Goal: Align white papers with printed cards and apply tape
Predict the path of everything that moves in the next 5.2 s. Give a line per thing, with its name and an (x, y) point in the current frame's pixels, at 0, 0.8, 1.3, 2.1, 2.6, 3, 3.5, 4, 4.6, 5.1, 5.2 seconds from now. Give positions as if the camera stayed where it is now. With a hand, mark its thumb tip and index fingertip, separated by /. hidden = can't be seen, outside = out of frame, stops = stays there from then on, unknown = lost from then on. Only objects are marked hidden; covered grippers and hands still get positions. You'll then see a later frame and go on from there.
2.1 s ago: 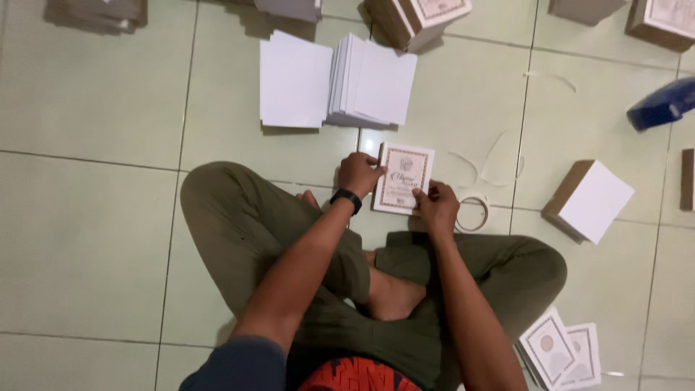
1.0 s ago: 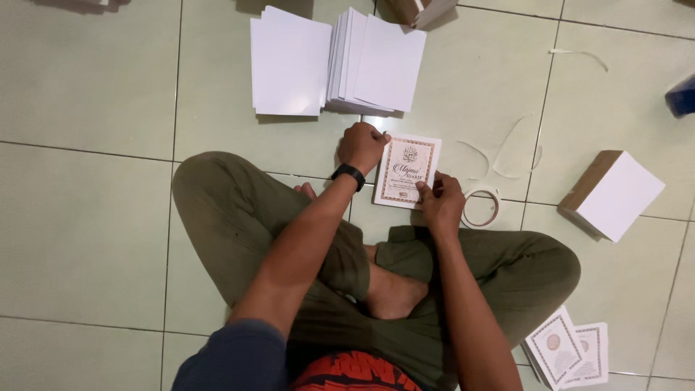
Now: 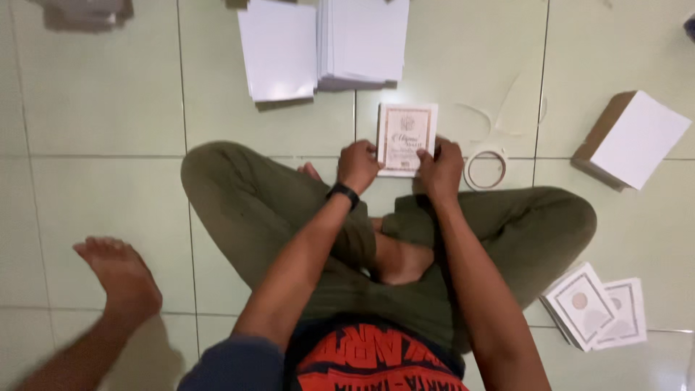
left hand: (382, 164)/(375, 152) (366, 173)/(370, 157) (368, 173)/(366, 156) (368, 167)/(366, 156) (368, 167)/(365, 155) (369, 164)/(365, 155) stops
right hand: (420, 151)/(435, 141) (385, 173)/(388, 168) (381, 180)/(382, 176) (380, 176)/(383, 176) (381, 176)/(383, 174) (382, 176)/(383, 175) (383, 177)/(382, 173) (381, 181)/(380, 176) (382, 176)/(382, 173) (382, 182)/(381, 179) (383, 181)/(384, 181)

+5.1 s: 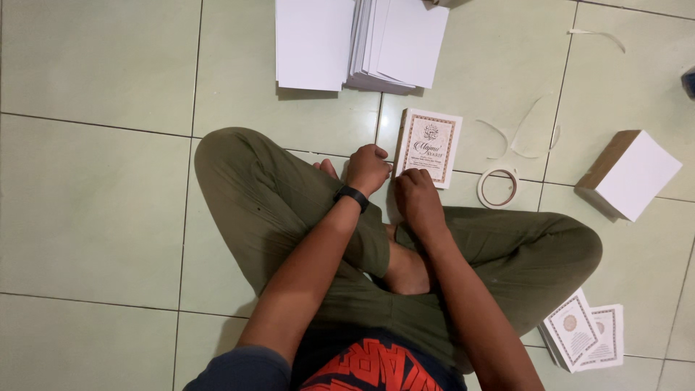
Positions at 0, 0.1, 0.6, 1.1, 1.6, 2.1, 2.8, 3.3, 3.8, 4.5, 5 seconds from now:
left hand: (387, 166)/(384, 157) (386, 165)/(383, 156) (381, 158)/(376, 150) (378, 155)/(373, 147) (380, 154)/(375, 146) (380, 154)/(375, 145) (379, 154)/(375, 146) (403, 166)/(399, 171) (395, 172)/(393, 182) (405, 178)/(402, 184) (402, 122)/(403, 114)
right hand: (398, 187)/(398, 184) (399, 187)/(400, 187) (393, 185)/(397, 182) (394, 184)/(398, 178) (400, 186)/(400, 181) (398, 186)/(402, 181) (399, 184)/(403, 176) (431, 170)/(432, 168) (432, 166)/(436, 164) (433, 168)/(435, 165) (451, 137)/(470, 124)

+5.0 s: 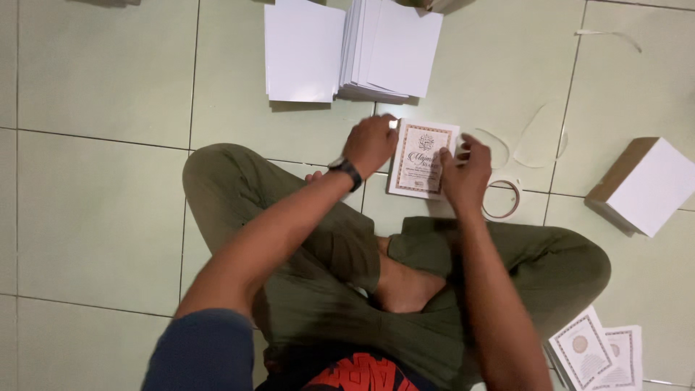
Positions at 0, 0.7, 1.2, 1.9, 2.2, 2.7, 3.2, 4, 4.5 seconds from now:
small book with ornate title page: (422, 160) (431, 165) (441, 149) (441, 147) (442, 146) (443, 143) (442, 141) (435, 159) (437, 153)
white tape backing strip: hidden hidden hidden hidden hidden hidden hidden (390, 181) (460, 161)
left hand: (395, 135)/(397, 127) (418, 133)/(417, 111) (418, 117)/(426, 94) (420, 115)/(425, 98) (419, 116)/(425, 98) (423, 115)/(425, 89) (422, 109)/(422, 92) (379, 190)/(373, 187) (449, 174)/(447, 170)
right hand: (445, 151)/(465, 137) (448, 142)/(474, 127) (453, 145)/(464, 130) (453, 146)/(464, 130) (453, 146)/(464, 131) (454, 143)/(466, 128) (455, 141)/(467, 126) (453, 132)/(458, 125) (485, 142)/(494, 127)

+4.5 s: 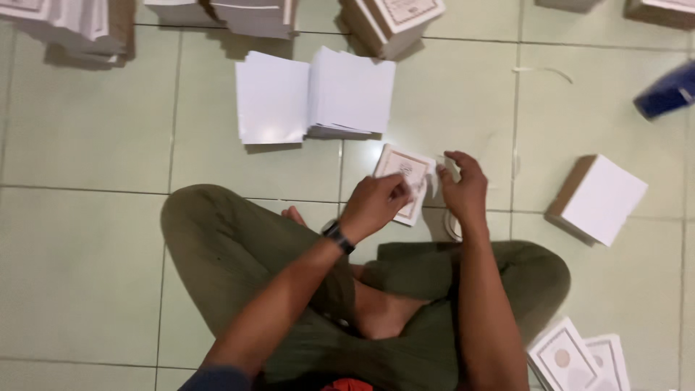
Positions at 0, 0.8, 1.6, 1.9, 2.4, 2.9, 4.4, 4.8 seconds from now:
stack of printed cards with gold medallion: (564, 358) (550, 351) (536, 367) (549, 362) (588, 389) (613, 344) (527, 142) (520, 130)
stack of printed cards with gold medallion: (607, 362) (607, 362) (607, 362) (607, 362) (607, 362) (564, 387) hidden hidden
left hand: (409, 200)/(408, 196) (406, 218)/(405, 202) outside (534, 371)/(514, 350) (584, 380)/(580, 360) (616, 346)/(609, 305) (499, 157)/(516, 108) (496, 136)/(492, 115)
right hand: (442, 168)/(449, 154) (538, 352)/(580, 335) (546, 376)/(576, 370) (559, 376)/(573, 373) outside outside (512, 153)/(536, 134) (516, 156)/(521, 143)

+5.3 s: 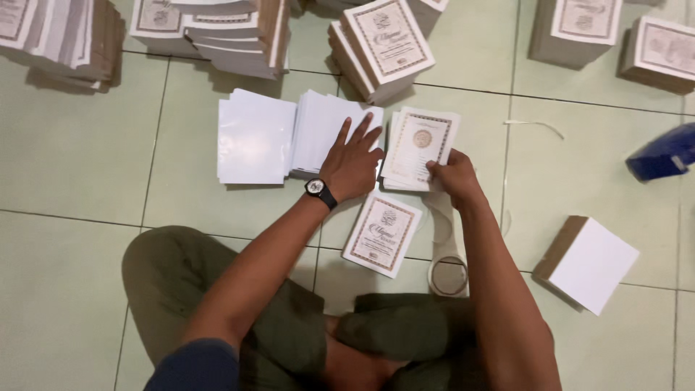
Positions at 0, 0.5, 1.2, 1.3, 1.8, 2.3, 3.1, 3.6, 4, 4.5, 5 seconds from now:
stack of printed cards with gold medallion: (421, 149) (410, 147) (402, 148) stops
folded printed card with medallion and portraits: hidden hidden (367, 292) (368, 301) (368, 329) (414, 273) (396, 238) (388, 238) stops
left hand: (376, 163)/(381, 156) (358, 176)/(369, 160) (363, 265)/(361, 232) (338, 273)/(347, 250) (312, 332)/(355, 251) (343, 245)/(342, 218) (355, 218)/(358, 215) stops
right hand: (429, 161)/(432, 158) (428, 160)/(439, 150) (360, 302)/(375, 298) (378, 312)/(387, 311) (389, 324)/(391, 308) (425, 270)/(432, 260) (402, 228)/(402, 224) (396, 232)/(401, 226) stops

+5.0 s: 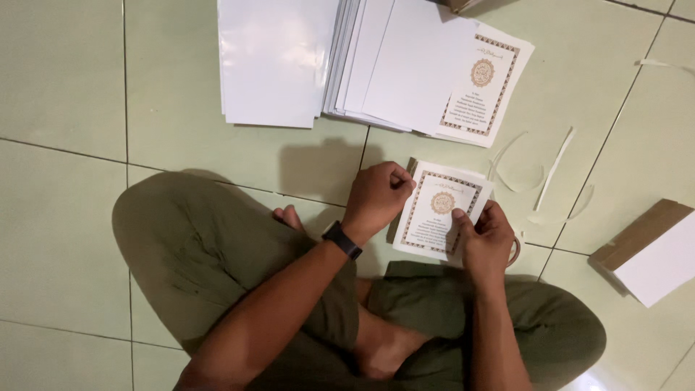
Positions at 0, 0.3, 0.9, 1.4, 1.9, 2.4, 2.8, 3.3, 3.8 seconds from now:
folded printed card with medallion and portraits: (442, 214) (441, 212) (442, 211) (442, 209) (441, 210) (441, 217) (457, 200) (455, 194) (447, 204)
left hand: (409, 182)/(410, 182) (409, 182)/(408, 182) (410, 181)/(406, 183) (410, 180)/(408, 182) (410, 179)/(407, 183) (409, 192)/(407, 193) (418, 190)/(421, 186) (416, 193)/(414, 184) (407, 207)/(407, 191)
right hand: (454, 210)/(466, 206) (453, 210)/(465, 205) (457, 212)/(463, 208) (458, 210)/(464, 203) (457, 211)/(464, 206) (458, 216)/(460, 210) (473, 196)/(481, 199) (473, 209)/(484, 202) (465, 219)/(475, 216)

